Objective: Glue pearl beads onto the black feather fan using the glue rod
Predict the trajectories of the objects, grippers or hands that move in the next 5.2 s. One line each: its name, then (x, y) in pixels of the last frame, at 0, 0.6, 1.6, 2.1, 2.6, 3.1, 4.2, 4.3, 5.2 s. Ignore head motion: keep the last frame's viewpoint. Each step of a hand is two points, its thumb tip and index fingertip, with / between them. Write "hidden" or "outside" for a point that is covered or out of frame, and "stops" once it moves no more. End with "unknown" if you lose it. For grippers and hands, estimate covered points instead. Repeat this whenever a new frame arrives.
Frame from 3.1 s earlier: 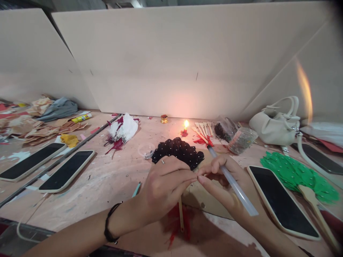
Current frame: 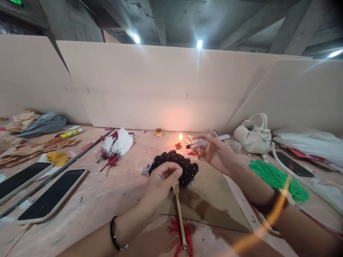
translucent glue rod with blackened tip: (208, 141) (244, 216) (238, 220) (234, 221) (234, 221) (234, 221) (213, 235) (196, 241) (191, 243)
small silvery pearl bead: hidden (201, 193) (200, 190) (200, 190) (200, 190) (199, 189) (179, 181) stops
left hand: (184, 168)/(182, 172) (204, 192)/(200, 195) (205, 194)/(201, 197) (205, 194)/(199, 198) (202, 190)/(198, 195) (201, 190)/(199, 196) (174, 178)/(178, 184) (174, 180)/(177, 187) (177, 182)/(178, 187)
right hand: (201, 134)/(196, 138) (213, 202)/(222, 201) (215, 210)/(221, 206) (211, 206)/(217, 209) (213, 207)/(217, 209) (213, 206)/(217, 207) (204, 230)/(192, 223) (194, 238)/(183, 232) (188, 238)/(180, 233)

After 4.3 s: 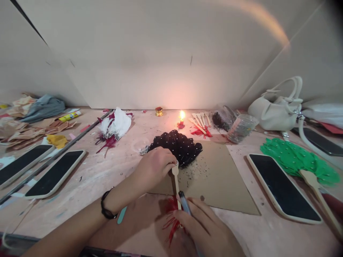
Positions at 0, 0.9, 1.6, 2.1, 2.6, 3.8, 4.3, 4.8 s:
translucent glue rod with blackened tip: (190, 223) (185, 224) (185, 227) (186, 228) (186, 229) (186, 231) (187, 232) (190, 232)
right hand: (188, 220)/(177, 213) (182, 220)/(175, 213) (181, 223)/(173, 215) (182, 223)/(171, 211) (184, 226)/(171, 213) (181, 227)/(171, 217) (184, 228)/(171, 216) (186, 230)/(172, 220)

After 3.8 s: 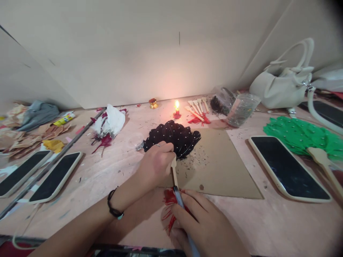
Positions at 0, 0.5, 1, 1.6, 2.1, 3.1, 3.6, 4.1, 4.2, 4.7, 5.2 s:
translucent glue rod with blackened tip: (186, 221) (187, 221) (190, 221) (189, 218) (188, 219) (188, 216) (188, 213) (188, 212) (188, 211) (195, 209) (259, 216)
left hand: (173, 154)/(170, 166) (171, 154)/(169, 166) (171, 155)/(171, 165) (164, 157)/(170, 166) (164, 162)/(167, 171) (131, 144)/(135, 147) (133, 143)/(135, 148) (134, 143)/(135, 147) (133, 141)/(133, 145) (139, 145)/(141, 147) (181, 181)/(187, 187)
right hand: (181, 217)/(170, 209) (184, 218)/(170, 208) (186, 219)/(171, 212) (187, 218)/(170, 211) (187, 218)/(168, 210) (190, 218)/(168, 211) (189, 215)/(168, 207) (189, 216)/(169, 209) (189, 215)/(169, 208) (189, 213)/(175, 205) (200, 183)/(195, 182)

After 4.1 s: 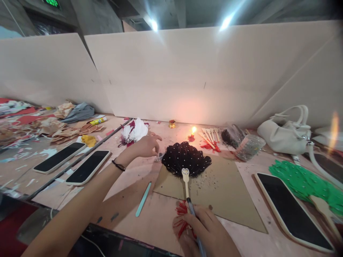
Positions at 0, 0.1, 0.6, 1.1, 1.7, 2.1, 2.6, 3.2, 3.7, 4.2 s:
translucent glue rod with blackened tip: (197, 227) (196, 227) (205, 224) (260, 207) (249, 203) (247, 202) (248, 196) (235, 188) (238, 185) (241, 184)
left hand: (155, 152)/(155, 156) (156, 151)/(155, 154) (166, 155)/(166, 157) (214, 179)/(213, 187) (214, 186)/(210, 183) (208, 182)/(206, 183) (200, 179)/(205, 184) (201, 184)/(207, 191) (199, 181)/(206, 186) (196, 178)/(205, 182)
right hand: (196, 232)/(179, 218) (196, 232)/(179, 218) (198, 227)/(187, 215) (221, 188)/(221, 182) (215, 182)/(218, 183) (213, 181)/(217, 183) (209, 179)/(217, 179) (205, 182)/(214, 176) (207, 178)/(216, 171) (207, 178)/(218, 170)

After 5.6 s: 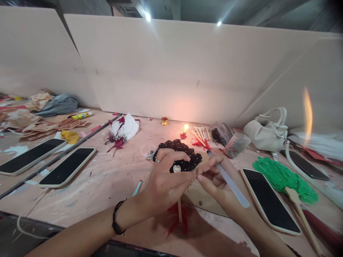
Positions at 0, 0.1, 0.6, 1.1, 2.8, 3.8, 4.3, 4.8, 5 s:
translucent glue rod with blackened tip: (228, 178) (227, 178) (211, 179) (221, 174) (247, 123) (224, 124) (213, 124) (243, 182) (245, 188)
left hand: (194, 173)/(197, 178) (193, 173)/(197, 178) (187, 177)/(196, 181) (187, 170)/(193, 174) (183, 159)/(181, 166) (180, 157)/(177, 163) (178, 157)/(176, 161) (190, 167)/(188, 170) (192, 169)/(190, 173)
right hand: (198, 174)/(208, 168) (197, 174)/(207, 169) (195, 173)/(200, 171) (195, 170)/(205, 167) (225, 117)/(222, 120) unknown

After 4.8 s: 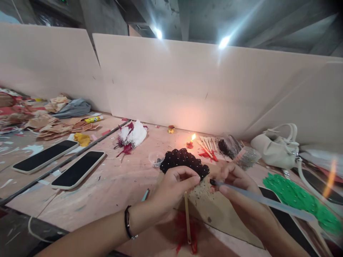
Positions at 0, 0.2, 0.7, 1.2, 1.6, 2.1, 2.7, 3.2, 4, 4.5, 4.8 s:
translucent glue rod with blackened tip: (261, 199) (264, 206) (265, 211) (264, 211) (265, 214) (264, 212) (267, 210) (275, 212) (193, 250) stops
small silvery pearl bead: hidden (204, 181) (209, 188) (209, 189) (209, 188) (209, 189) hidden hidden hidden hidden hidden
left hand: (203, 178)/(200, 181) (205, 181)/(203, 185) (211, 189)/(208, 195) (212, 190)/(208, 196) (214, 190)/(207, 195) (209, 189)/(206, 195) (207, 184)/(205, 189) (202, 204)/(204, 211) (186, 178)/(184, 183) (185, 177)/(181, 185) (184, 177)/(180, 186)
right hand: (217, 183)/(224, 181) (220, 188)/(228, 190) (219, 195)/(228, 195) (219, 196)/(228, 195) (217, 195)/(225, 195) (217, 192)/(227, 193) (217, 191)/(225, 195) (226, 196)/(233, 197) (188, 238)/(178, 217) (187, 240)/(177, 222) (186, 240)/(176, 219)

